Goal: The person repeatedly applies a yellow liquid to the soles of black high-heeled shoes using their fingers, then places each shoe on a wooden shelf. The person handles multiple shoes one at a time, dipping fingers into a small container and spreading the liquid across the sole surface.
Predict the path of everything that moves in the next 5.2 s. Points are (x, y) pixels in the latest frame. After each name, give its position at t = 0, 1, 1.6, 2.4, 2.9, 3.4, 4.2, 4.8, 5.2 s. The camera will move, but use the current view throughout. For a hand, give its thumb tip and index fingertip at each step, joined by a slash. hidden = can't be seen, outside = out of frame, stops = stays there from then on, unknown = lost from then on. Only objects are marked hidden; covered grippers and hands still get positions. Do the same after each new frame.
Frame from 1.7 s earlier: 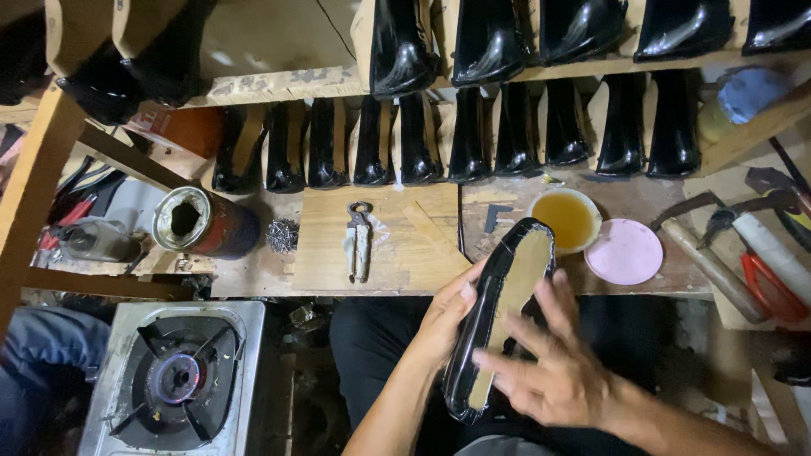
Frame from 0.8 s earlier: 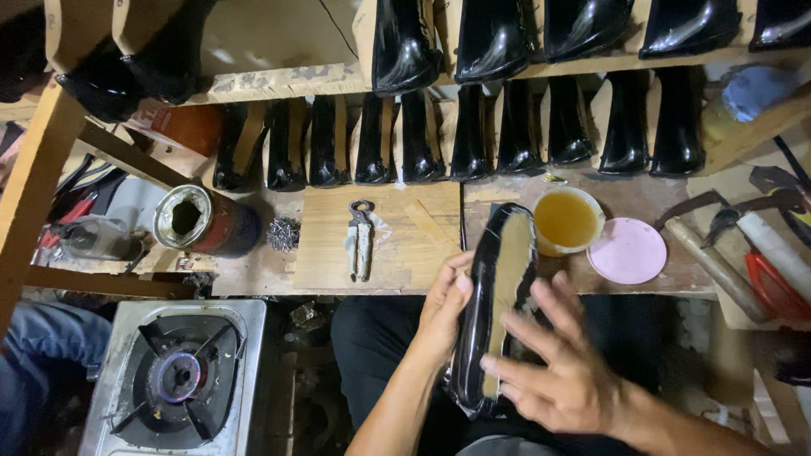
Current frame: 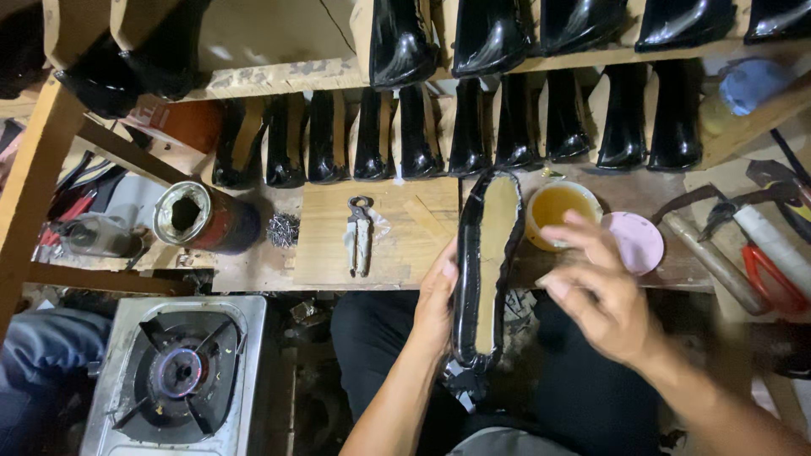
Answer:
black glossy shoe on a last: (488, 269) (513, 274) (504, 275) (475, 281) (468, 314) (497, 334) (497, 339) (492, 328) (502, 335)
left hand: (450, 262)/(469, 233) (480, 259)/(502, 238) (465, 253)/(497, 237) (445, 281)/(452, 238) (425, 279)/(466, 247) (461, 295)/(496, 257) (468, 316)/(493, 262) (458, 309)/(481, 259) (477, 313)/(495, 264)
right hand: (556, 290)/(551, 290) (503, 385)/(483, 362) (504, 389)/(485, 361) (545, 279)/(543, 253) (569, 245)/(577, 246) (503, 319)/(488, 278) (529, 314)/(515, 288) (572, 248)/(577, 246) (504, 310)/(501, 262)

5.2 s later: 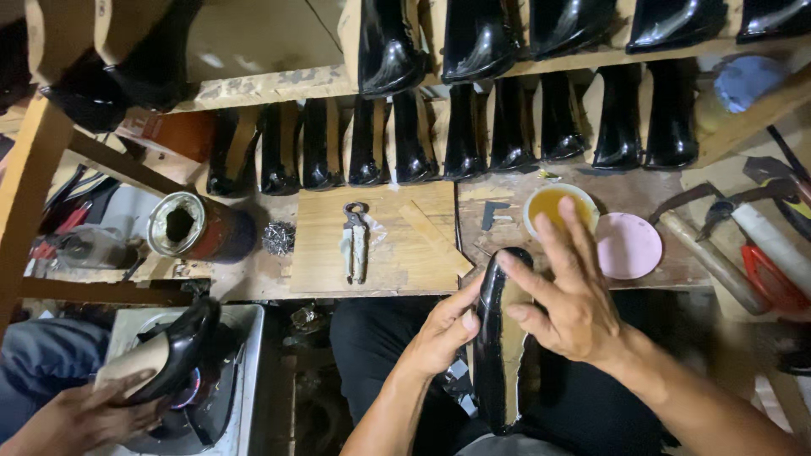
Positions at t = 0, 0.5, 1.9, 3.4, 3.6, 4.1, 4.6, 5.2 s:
black glossy shoe on a last: (501, 339) (499, 337) (469, 309) (491, 266) (491, 272) (491, 277) (487, 282) (480, 277)
left hand: (475, 319)/(493, 268) (482, 331)/(495, 272) (393, 283)/(466, 261) (463, 261)/(469, 227) (462, 259)/(469, 227) (458, 260)/(476, 238) (454, 260)/(480, 241) (445, 259)/(468, 235)
right hand: (503, 314)/(497, 267) (517, 308)/(504, 290) (565, 234)/(558, 206) (491, 348)/(473, 318) (491, 347)/(474, 320) (490, 354)/(471, 331) (487, 366)/(464, 344) (497, 377)/(478, 353)

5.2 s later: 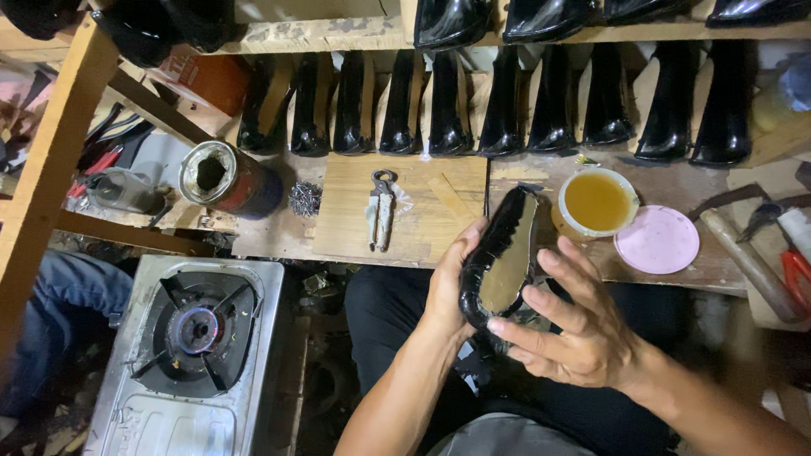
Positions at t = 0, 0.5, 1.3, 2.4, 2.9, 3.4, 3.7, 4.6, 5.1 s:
black glossy shoe on a last: (502, 258) (506, 246) (489, 255) (503, 293) (513, 283) (501, 262) (500, 259) (502, 300) (486, 310)
left hand: (469, 236)/(493, 216) (483, 255)/(484, 204) (458, 246)/(467, 215) (467, 286)/(489, 243) (478, 284)/(495, 238) (471, 266)/(474, 222) (472, 264)/(471, 220) (467, 305)/(488, 254) (447, 305)/(472, 262)
right hand: (511, 356)/(495, 331) (511, 354)/(495, 331) (534, 310)/(531, 283) (571, 284)/(559, 247) (531, 316)/(514, 272) (503, 341)/(487, 307) (499, 349)/(483, 320) (528, 297)/(516, 271) (568, 253)/(558, 224)

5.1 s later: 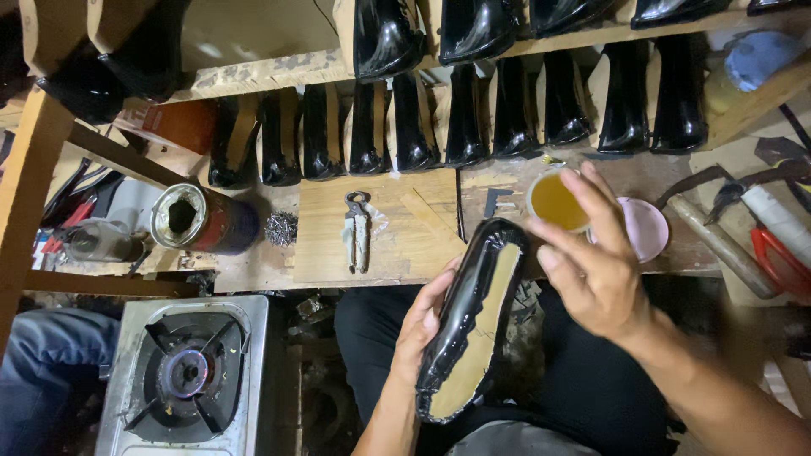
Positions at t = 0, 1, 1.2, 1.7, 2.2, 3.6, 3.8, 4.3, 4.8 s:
black glossy shoe on a last: (473, 319) (476, 315) (475, 314) (475, 315) (457, 323) (479, 311) (485, 305) (414, 283) (408, 295)
left hand: (433, 319)/(455, 272) (454, 320)/(461, 272) (455, 319)/(461, 272) (454, 321)/(459, 274) (426, 309)/(452, 267) (447, 298)/(462, 260) (453, 293)/(466, 253) (377, 281)/(384, 245) (367, 297)/(374, 257)
right hand: (543, 254)/(530, 227) (508, 279)/(504, 240) (509, 278)/(501, 246) (517, 273)/(508, 245) (537, 269)/(525, 243) (561, 257)/(546, 238) (529, 276)/(505, 245) (482, 281)/(479, 252) (474, 257)/(467, 222)

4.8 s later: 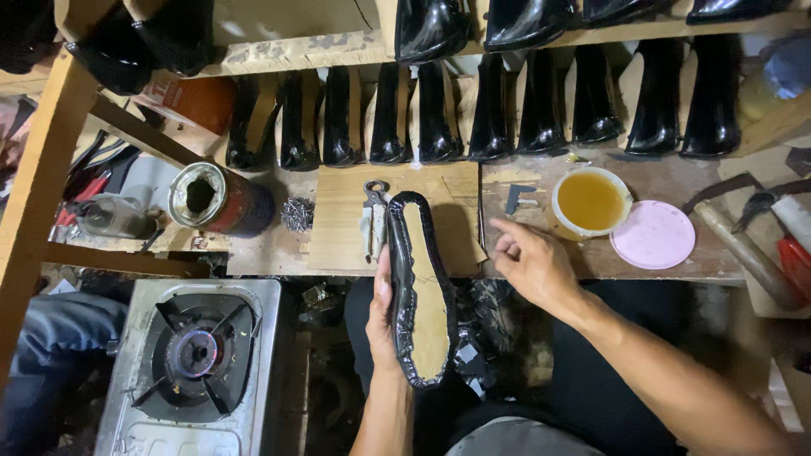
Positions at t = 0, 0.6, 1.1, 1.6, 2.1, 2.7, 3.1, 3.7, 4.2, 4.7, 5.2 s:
black glossy shoe on a last: (421, 289) (421, 290) (477, 286) (485, 295) (486, 299) (472, 288) (465, 292) (487, 303) (483, 286) (499, 300) (478, 279)
tan flat strip: (459, 231) (480, 217) (500, 306) (505, 303) (506, 300) (486, 290) (479, 296) (508, 305) (504, 284) (522, 301) (497, 275)
left hand: (381, 288)/(387, 248) (384, 288)/(394, 245) (448, 277)/(465, 241) (458, 284)/(477, 246) (456, 289)/(475, 250) (444, 276)/(455, 241) (436, 279)/(458, 240) (455, 289)/(479, 250) (454, 271)/(473, 234) (469, 288)/(484, 249) (448, 265)/(451, 231)
right hand: (488, 254)/(484, 218) (519, 224)/(516, 203) (534, 268)/(525, 214) (524, 260)/(523, 209) (516, 266)/(528, 212) (481, 350)/(511, 267) (566, 236)/(592, 201) (585, 254)/(575, 249) (494, 374)/(483, 345) (537, 267)/(530, 233) (494, 373)/(484, 340)

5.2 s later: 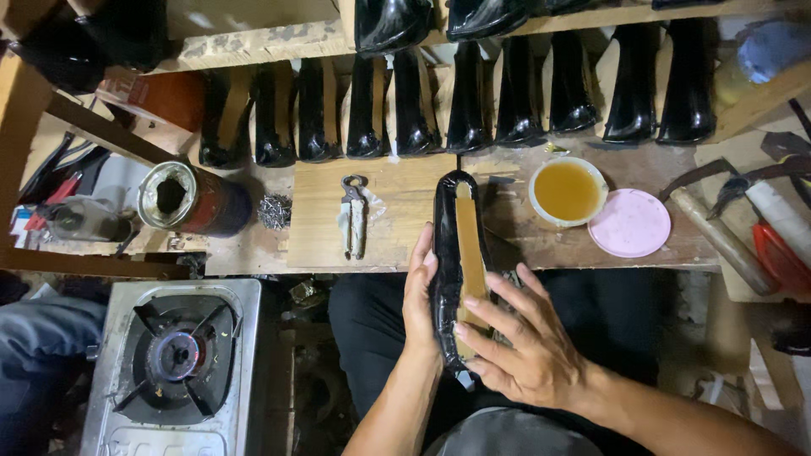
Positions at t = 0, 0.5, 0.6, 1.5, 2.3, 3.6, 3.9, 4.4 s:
black glossy shoe on a last: (460, 271) (459, 277) (461, 275) (474, 271) (473, 262) outside outside outside
tan flat strip: (471, 269) (468, 274) (469, 273) (484, 269) (488, 259) outside outside outside
left hand: (428, 259)/(433, 224) (424, 265)/(436, 228) (427, 263)/(439, 227) (440, 257)/(460, 220) (449, 278)/(410, 212) (222, 83)/(252, 56) (257, 38)/(284, 27) (252, 63)/(249, 38)
right hand: (476, 364)/(465, 332) (551, 232)/(571, 198) (551, 231)/(570, 204) (491, 371)/(475, 340) (529, 335)/(519, 270) (478, 236)/(482, 198) (476, 242)/(478, 210) (476, 246)/(473, 221)

